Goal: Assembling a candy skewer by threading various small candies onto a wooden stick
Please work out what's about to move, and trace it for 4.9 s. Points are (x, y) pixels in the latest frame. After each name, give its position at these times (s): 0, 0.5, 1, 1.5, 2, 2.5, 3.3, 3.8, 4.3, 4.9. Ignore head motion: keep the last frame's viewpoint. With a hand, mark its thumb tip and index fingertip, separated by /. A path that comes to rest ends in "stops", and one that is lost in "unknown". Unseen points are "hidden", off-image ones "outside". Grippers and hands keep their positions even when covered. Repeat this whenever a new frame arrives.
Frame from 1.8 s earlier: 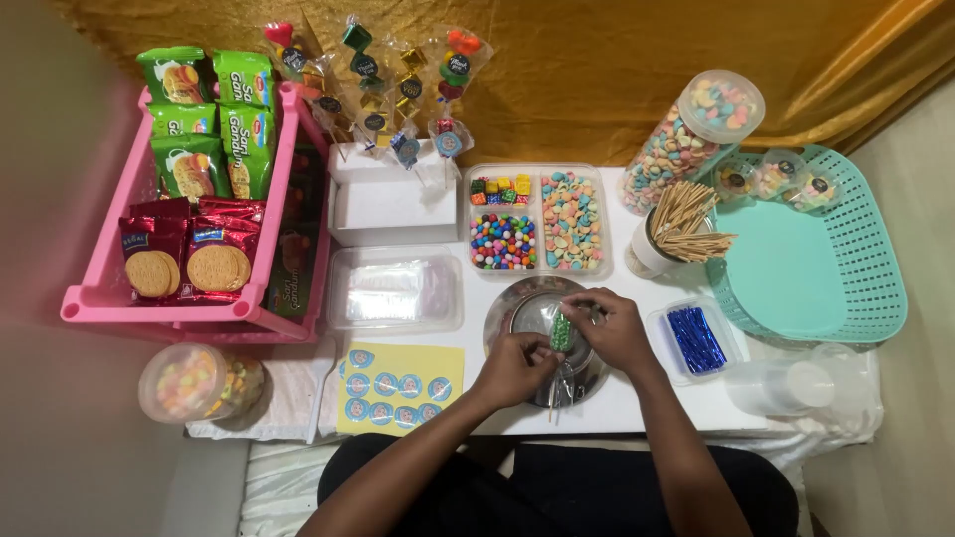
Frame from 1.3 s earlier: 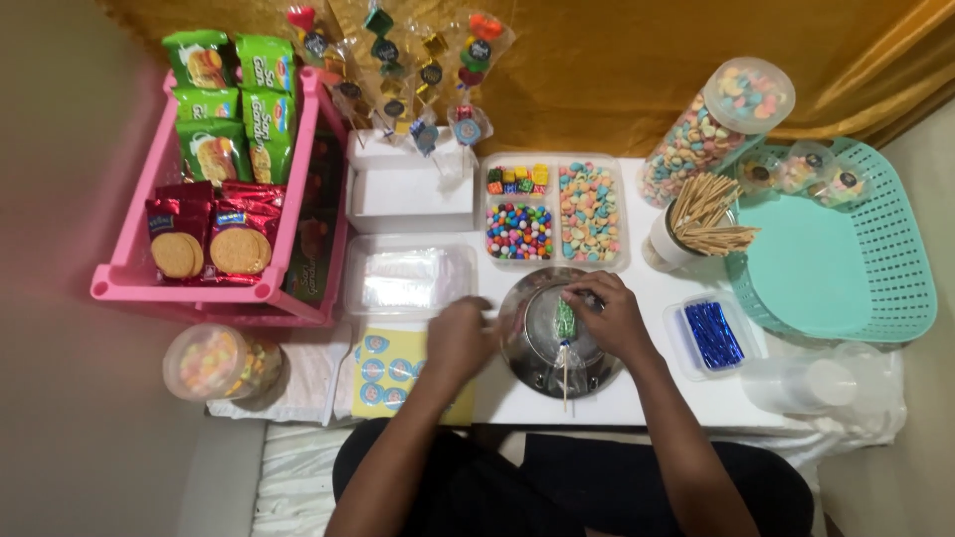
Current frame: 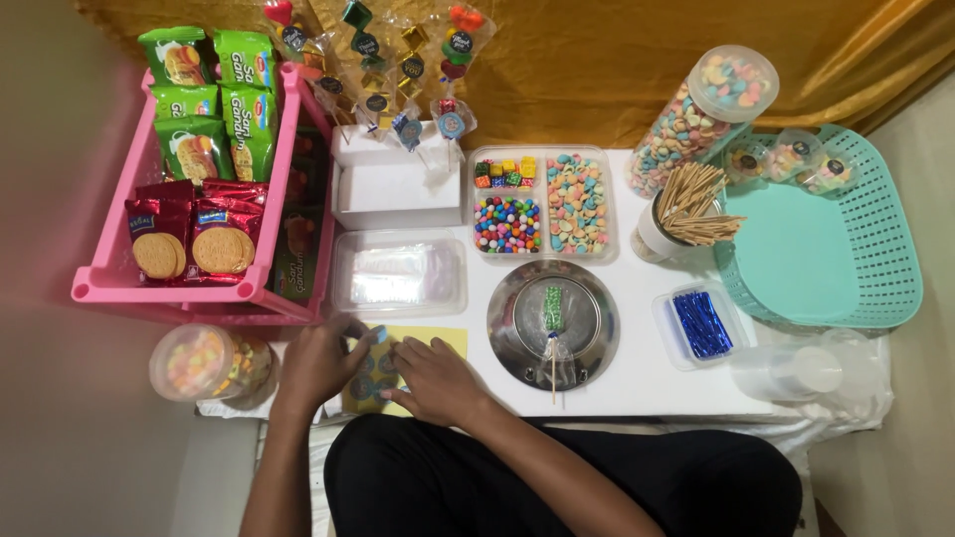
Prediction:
round blue sticker: (378, 336) (534, 299) (561, 303) stops
left hand: (367, 344)/(362, 341) (525, 306)/(520, 287) (551, 308)/(551, 297) (545, 300)/(540, 293) (556, 308)/(555, 302) (556, 308)/(552, 301) (557, 308)/(550, 304) (556, 309)/(550, 301) (556, 310)/(537, 299) (554, 306)/(542, 291)
right hand: (385, 392)/(396, 359) (541, 351)/(541, 350) (569, 305)/(569, 295) (569, 306)/(571, 295) (564, 307)/(571, 298) (567, 308)/(569, 301) (578, 335)/(569, 303) (579, 340)/(565, 307) (573, 339)/(563, 305) (568, 306)/(578, 282)

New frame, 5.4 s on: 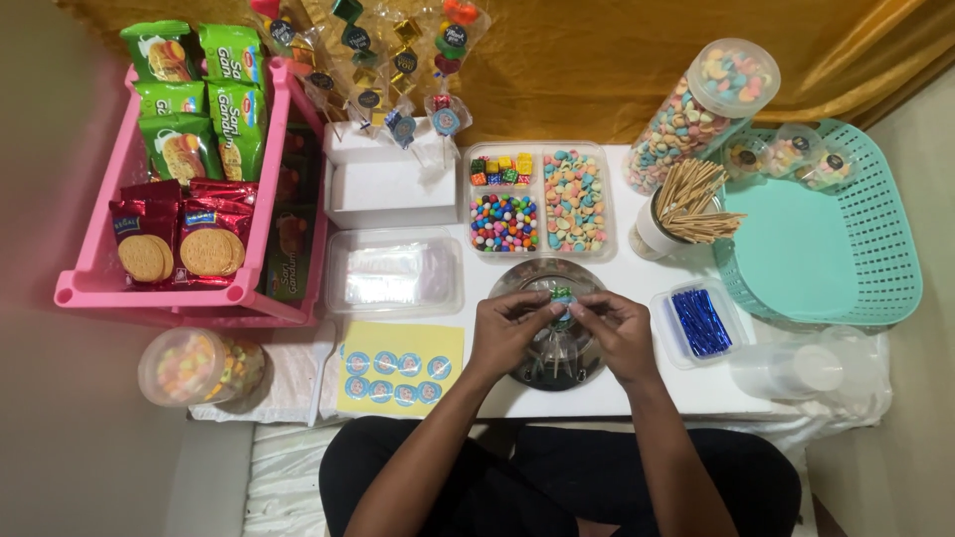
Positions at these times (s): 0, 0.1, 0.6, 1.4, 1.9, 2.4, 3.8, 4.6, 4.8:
wrapped green candy skewer: (561, 316) (562, 317) (562, 318) (567, 314) (570, 306) (452, 230) (369, 113) (376, 115) (377, 117)
round blue sticker: (563, 304) (564, 308) (565, 309) (570, 305) (575, 296) (456, 224) (369, 111) (377, 116) (380, 118)
left hand: (560, 311)/(549, 294) (560, 311)/(549, 296) (560, 309)/(550, 294) (575, 332)/(559, 298) (567, 338)/(560, 318) (458, 250)/(456, 238) (377, 143)/(376, 132) (384, 144)/(381, 132) (385, 146)/(382, 137)
right hand: (568, 312)/(570, 304) (563, 310)/(566, 301) (559, 309)/(565, 295) (579, 300)/(580, 292) (571, 304)/(576, 277) (657, 325)/(654, 309) (638, 338)/(632, 327) stops

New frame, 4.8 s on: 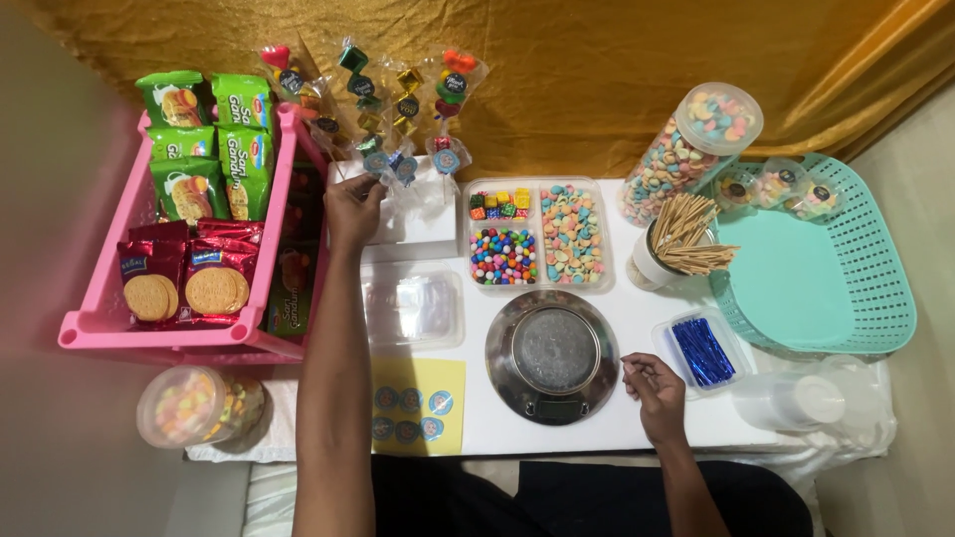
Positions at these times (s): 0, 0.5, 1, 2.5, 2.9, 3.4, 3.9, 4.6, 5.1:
wooden skewer stick: hidden hidden hidden hidden hidden hidden (702, 258) (558, 363) (555, 361)
left hand: (380, 188)/(378, 179) (381, 191)/(380, 183) (383, 192)/(378, 180) (428, 273)/(423, 267) (556, 357)/(551, 342) (557, 352)/(552, 347) (553, 344)/(547, 340) (560, 358)/(558, 361) (564, 365)/(546, 365)
right hand: (628, 371)/(623, 360) (628, 371)/(621, 360) (627, 370)/(620, 360) (621, 369)/(617, 363) (609, 372)/(609, 366) (687, 286)/(701, 275) (720, 265)/(725, 263) (563, 412)/(572, 400) (563, 411)/(561, 397)

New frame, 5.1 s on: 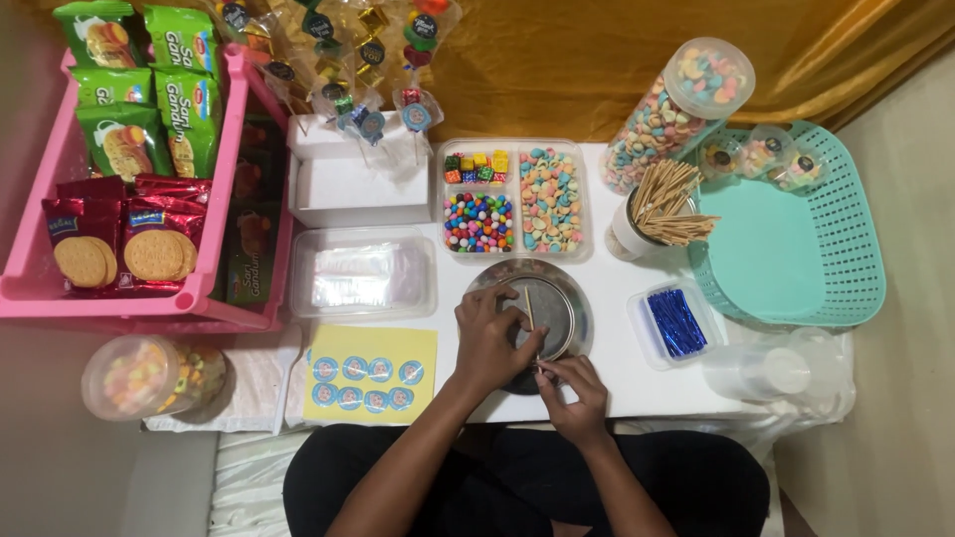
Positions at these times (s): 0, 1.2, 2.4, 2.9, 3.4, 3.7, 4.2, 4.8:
wooden skewer stick: (533, 328) (542, 369) (539, 339) stops
left hand: (542, 333)/(524, 332) (552, 334)/(544, 303) (518, 293)/(512, 267) (490, 222)/(479, 218) (466, 157)/(467, 158) (479, 165)/(473, 168) (485, 165)/(474, 170) (475, 165)/(471, 156)
right hand: (539, 378)/(539, 364) (539, 397)/(545, 391) (551, 395)/(551, 380) (554, 390)/(554, 377) (558, 394)/(556, 383) stops

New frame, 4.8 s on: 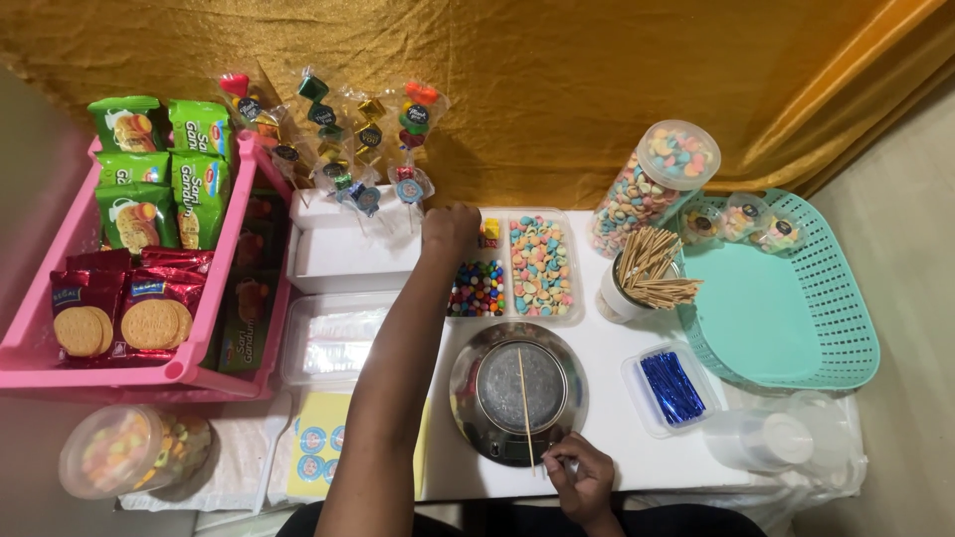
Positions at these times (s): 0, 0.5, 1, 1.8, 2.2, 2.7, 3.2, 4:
left hand: (464, 235)/(461, 227) (472, 232)/(463, 231) (474, 220)/(472, 219) (456, 212)/(453, 204) (450, 223)/(449, 212) (444, 223)/(439, 218) (462, 226)/(455, 214) (468, 226)/(462, 223)

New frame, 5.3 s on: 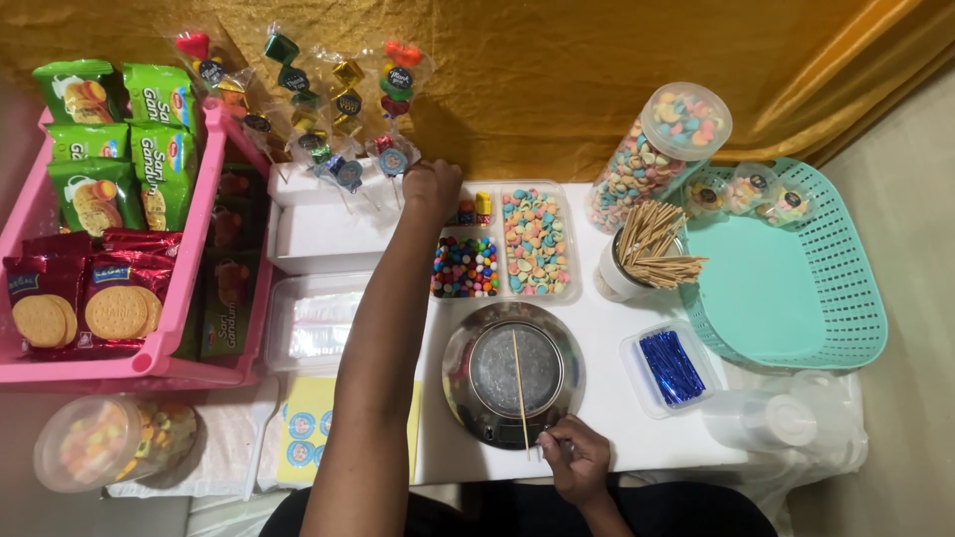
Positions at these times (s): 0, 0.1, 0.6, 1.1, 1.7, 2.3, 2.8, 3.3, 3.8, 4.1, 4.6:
left hand: (441, 187)/(440, 183) (444, 191)/(444, 183) (439, 206)/(442, 196) (451, 196)/(450, 194) (442, 211)/(437, 207) (453, 199)/(454, 197) (473, 209)/(466, 199) (472, 208)/(467, 197) (464, 207)/(453, 193) (465, 209)/(453, 193) (456, 209)/(454, 194)

